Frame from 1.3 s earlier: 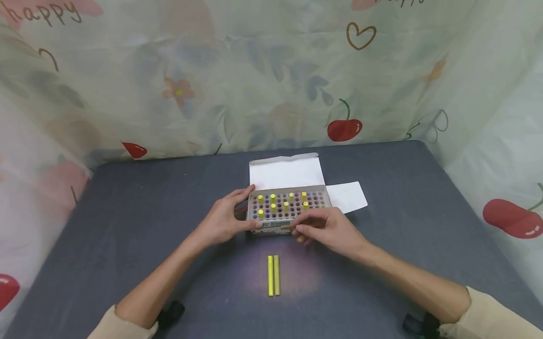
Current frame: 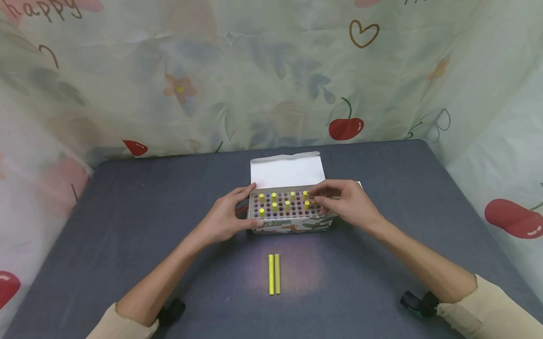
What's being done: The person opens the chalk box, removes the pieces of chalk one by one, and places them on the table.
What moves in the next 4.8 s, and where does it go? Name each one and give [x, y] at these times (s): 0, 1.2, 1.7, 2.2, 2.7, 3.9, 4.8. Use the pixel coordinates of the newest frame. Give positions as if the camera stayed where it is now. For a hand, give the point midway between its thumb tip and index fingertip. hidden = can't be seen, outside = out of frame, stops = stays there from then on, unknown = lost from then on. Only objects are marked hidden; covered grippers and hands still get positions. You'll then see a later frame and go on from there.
yellow chalk stick: [306, 204] [307, 205] [306, 204] [307, 200] [305, 199] [303, 216] [292, 249]
right hand: [311, 198] [305, 206] [304, 206] [304, 199] [304, 196] [302, 200] [288, 231]

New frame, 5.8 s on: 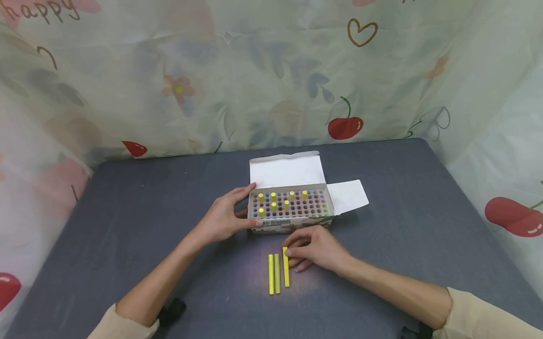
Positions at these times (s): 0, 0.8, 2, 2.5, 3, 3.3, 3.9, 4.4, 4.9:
right hand: [283, 247] [284, 249] [295, 220] [305, 202] [309, 192] [307, 193] [303, 194] [302, 195] [304, 190]

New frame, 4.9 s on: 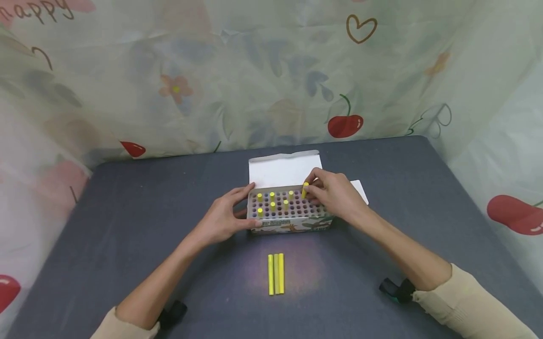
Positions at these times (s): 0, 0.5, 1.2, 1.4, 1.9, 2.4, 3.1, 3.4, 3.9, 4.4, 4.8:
yellow chalk stick: [305, 190] [305, 188] [306, 192] [305, 196] [303, 214] [300, 232] [295, 255] [293, 264] [291, 269] [289, 272] [286, 272]
right hand: [303, 190] [303, 185] [304, 180] [304, 184] [301, 199] [298, 215] [290, 237] [288, 244] [288, 249] stops

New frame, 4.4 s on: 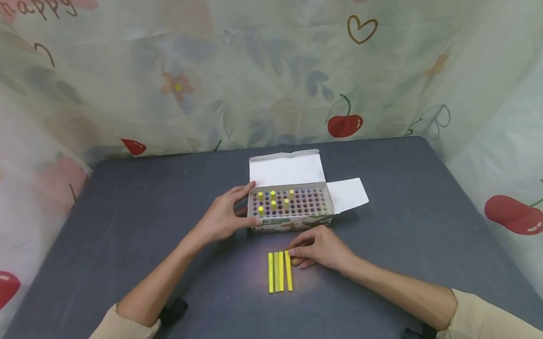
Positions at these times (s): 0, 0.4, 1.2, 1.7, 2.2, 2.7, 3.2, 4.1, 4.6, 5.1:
pale yellow chalk stick: [292, 194] [292, 194] [292, 194] [292, 194] [292, 194] [292, 194] [292, 194] [294, 191] [294, 189] [298, 184]
right hand: [288, 248] [288, 247] [296, 218] [298, 196] [297, 187] [294, 189] [289, 194] [292, 189] [293, 187] [298, 175]

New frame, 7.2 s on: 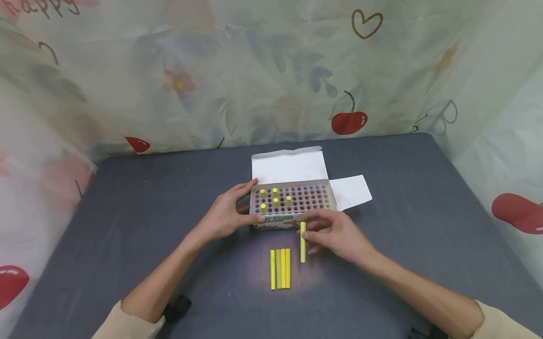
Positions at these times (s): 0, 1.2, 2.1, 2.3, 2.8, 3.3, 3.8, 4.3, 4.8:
pale yellow chalk stick: [303, 242] [297, 268] stops
right hand: [298, 228] [295, 246] [296, 245] [293, 245] [296, 228] [297, 201] [291, 193] [288, 196] [286, 201]

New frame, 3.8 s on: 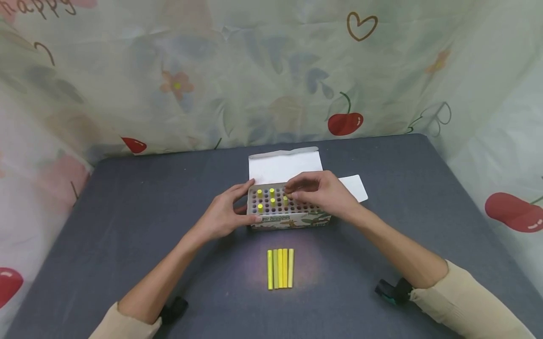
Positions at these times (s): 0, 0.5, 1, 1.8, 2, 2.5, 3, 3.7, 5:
pale yellow chalk stick: [285, 201] [286, 201] [286, 201] [287, 198] [289, 196] [293, 190] [299, 192] [305, 217] [302, 257]
right hand: [288, 193] [285, 196] [283, 201] [286, 195] [288, 191] [293, 181] [295, 181] [300, 204] [297, 242]

